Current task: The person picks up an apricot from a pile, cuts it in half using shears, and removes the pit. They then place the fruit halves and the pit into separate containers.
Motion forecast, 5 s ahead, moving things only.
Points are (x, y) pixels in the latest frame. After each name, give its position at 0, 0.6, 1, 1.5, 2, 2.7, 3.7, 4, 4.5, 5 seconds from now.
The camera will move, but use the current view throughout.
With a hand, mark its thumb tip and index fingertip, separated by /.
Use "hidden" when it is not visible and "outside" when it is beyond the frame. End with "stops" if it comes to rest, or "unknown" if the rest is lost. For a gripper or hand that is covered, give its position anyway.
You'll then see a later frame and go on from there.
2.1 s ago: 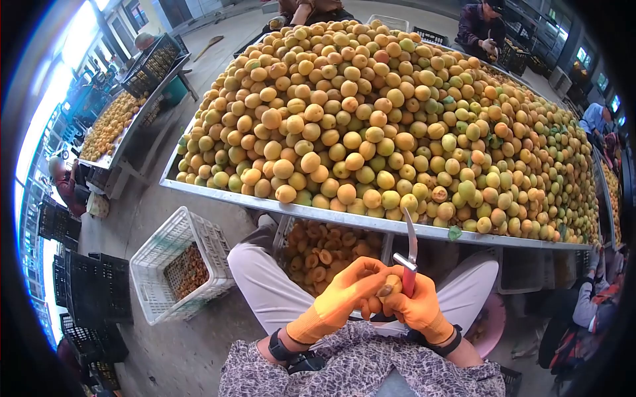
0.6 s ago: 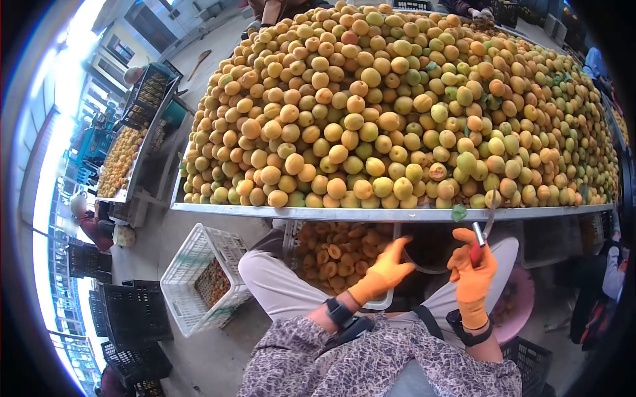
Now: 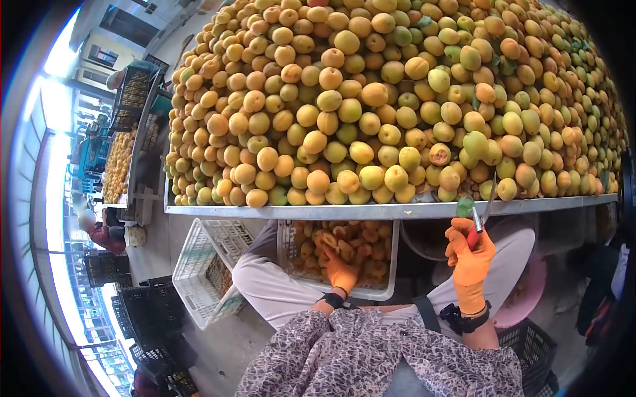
red-handled curved knife: (478, 220) (468, 226) (455, 232) (462, 331) (365, 279) (381, 335) (461, 282) (437, 304) (425, 333) (416, 329)
yellow-orange apricot: hidden hidden hidden (237, 102) (295, 225) (356, 324) (358, 291) (377, 306) (388, 314) (395, 309)
left hand: (361, 263)/(322, 243) (352, 230)/(348, 202) (290, 225)/(292, 211) (265, 110)/(245, 90) (275, 237)/(302, 191) (348, 340)/(376, 293) (322, 305)/(381, 260) (342, 320)/(404, 265) (371, 339)/(411, 277) (370, 338)/(415, 273)
right hand: (451, 231)/(454, 221) (437, 237)/(441, 227) (415, 259)/(415, 245) (411, 347)/(413, 324) (377, 317)/(368, 309) (391, 370)/(381, 356) (464, 311)/(458, 312) (445, 343)/(445, 332) (435, 369)/(421, 357) (424, 363)/(411, 349)

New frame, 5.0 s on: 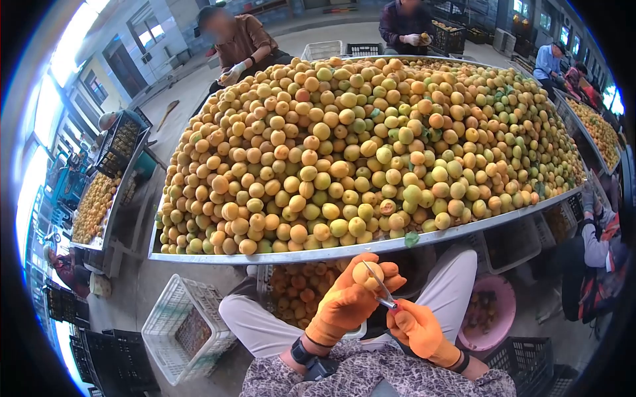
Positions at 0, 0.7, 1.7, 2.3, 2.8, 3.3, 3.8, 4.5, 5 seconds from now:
red-handled curved knife: (388, 298) (401, 306) (423, 320) (426, 323) (417, 321) (451, 282) (369, 292) (387, 246) (366, 253)
yellow-orange apricot: (368, 275) (383, 294) (401, 308) (406, 312) (397, 314) (350, 268) (374, 300) (320, 295) (297, 311)
left hand: (355, 293)/(375, 255) (382, 313)/(397, 267) (385, 316)/(419, 283) (405, 330)/(426, 291) (401, 342)/(413, 296) (362, 283)/(366, 257) (385, 298)/(390, 273) (303, 273)/(336, 283) (287, 287)/(313, 302)
right hand: (401, 315)/(390, 325) (411, 318)/(403, 328) (425, 320)/(412, 317) (427, 323)/(400, 322) (412, 328)/(394, 327) (424, 308)/(425, 297) (370, 310)/(372, 277) (390, 283)/(360, 271) (368, 292)/(345, 275)

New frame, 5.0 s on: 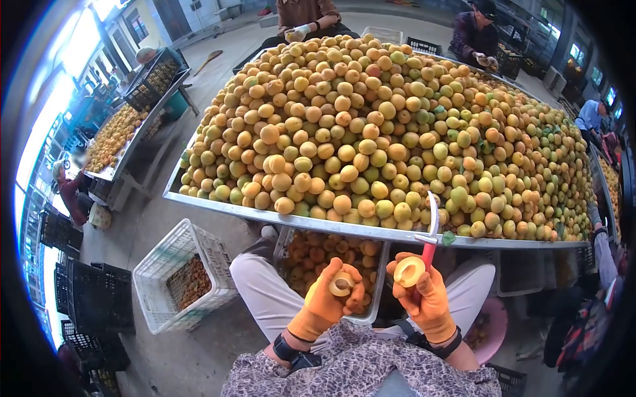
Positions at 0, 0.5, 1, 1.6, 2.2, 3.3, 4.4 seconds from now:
red-handled curved knife: (431, 237) (384, 258) (344, 287) (346, 288) (447, 251) (395, 283) (382, 280)
yellow-orange apricot: (341, 284) (329, 293) (348, 303) (356, 305) hidden hidden hidden
golden-orange apricot: (342, 203) (342, 203) (342, 203) (342, 203) (337, 194) (361, 257) (365, 278)
left hand: (332, 256)/(356, 278) (318, 264)/(340, 287) (335, 270)/(356, 283) (353, 279)/(365, 298) (354, 204)/(346, 194) (344, 262)/(366, 233) (370, 289)/(377, 262)
right hand: (430, 275)/(400, 256) (367, 288)/(369, 259) (354, 306)/(350, 286) (360, 300)/(359, 288) (445, 268)/(446, 259) (412, 301)/(392, 313) (397, 294)/(383, 306)

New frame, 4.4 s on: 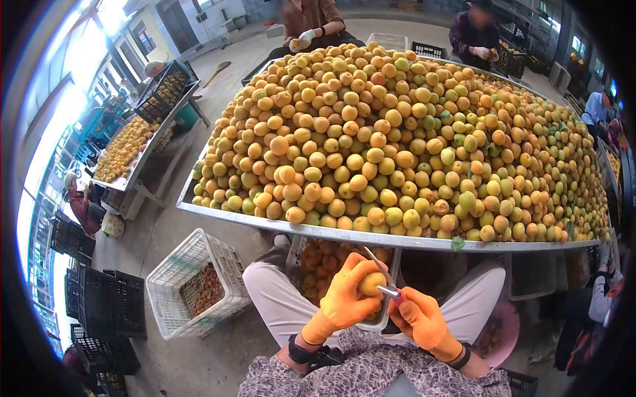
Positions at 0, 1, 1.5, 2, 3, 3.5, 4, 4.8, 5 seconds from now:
red-handled curved knife: (389, 286) (406, 278) (464, 268) (419, 293) (411, 295) (417, 312) (428, 318) (424, 314) (437, 321)
golden-orange apricot: (373, 284) (392, 278) (392, 275) (393, 275) (400, 278) (410, 300) (415, 307) (410, 304) (427, 311)
left hand: (377, 295)/(384, 268) (394, 288)/(398, 265) (405, 292)/(407, 266) (387, 284)/(405, 257) (380, 280)/(414, 262) (406, 322)/(424, 277) (415, 333)/(436, 282) (418, 333)/(436, 290) (424, 335)/(447, 294)
right hand: (403, 300)/(390, 312) (411, 292)/(411, 295) (470, 279)/(472, 286) (436, 305)/(420, 324) (417, 314)/(402, 310) (426, 323)/(407, 314) (427, 322)/(408, 308) (424, 322)/(407, 317) (433, 324)/(410, 313)

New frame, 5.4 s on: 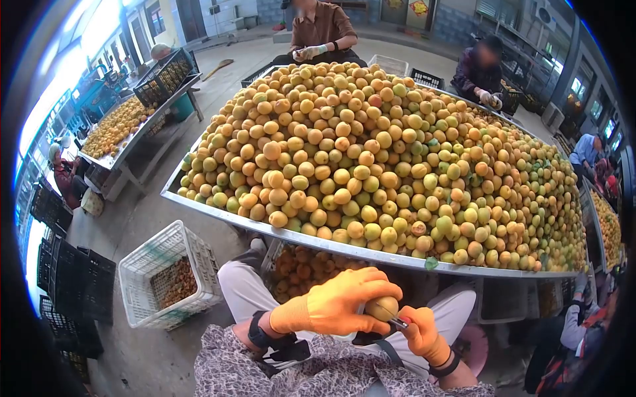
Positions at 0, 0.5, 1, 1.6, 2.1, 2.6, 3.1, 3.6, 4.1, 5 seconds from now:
red-handled curved knife: (397, 323) (391, 292) (383, 297) (380, 287) (405, 273) (394, 273) (364, 294) (458, 288) (450, 272) (403, 291)
golden-orange apricot: (382, 307) (377, 294) (375, 303) (374, 298) (383, 296) (375, 295) (358, 312) (439, 309) (436, 293) (394, 313)
left hand: (383, 330)/(399, 292) (380, 300)/(392, 270) (377, 291)/(387, 275) (365, 276)/(381, 270) (366, 307)/(373, 277) (324, 267)/(352, 292) (335, 268)/(359, 291) (426, 250)/(429, 274) (387, 287)/(394, 275) (398, 302)/(397, 297)
right hand: (404, 327)/(400, 326) (381, 318)/(391, 282) (366, 315)/(375, 288) (368, 307)/(370, 289) (391, 295)/(374, 284) (378, 298)/(365, 283) (363, 322)/(353, 303) (448, 306)/(443, 292) (445, 297)/(428, 280) (392, 318)/(399, 306)

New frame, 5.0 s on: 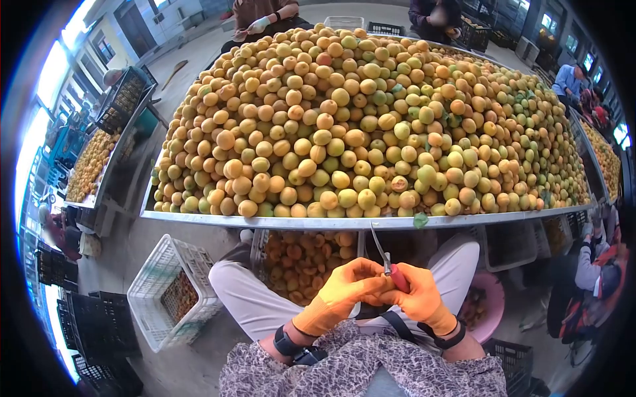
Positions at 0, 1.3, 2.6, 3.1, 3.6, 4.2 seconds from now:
red-handled curved knife: (387, 263) (421, 213) (349, 273) (353, 293) (351, 281) (398, 251)
yellow-green apricot: hidden (344, 195) (331, 274) (332, 292) (339, 284) (314, 268)
left hand: (382, 278)/(382, 270) (362, 198)/(357, 189) (328, 289)/(344, 253) (345, 307)/(344, 279) (352, 298)/(347, 272) (325, 285)/(327, 256)
right hand: (380, 295)/(386, 280) (426, 225)/(420, 232) (367, 287)/(355, 304) (359, 311)/(358, 311) (355, 295)/(359, 298) (398, 271)/(398, 279)

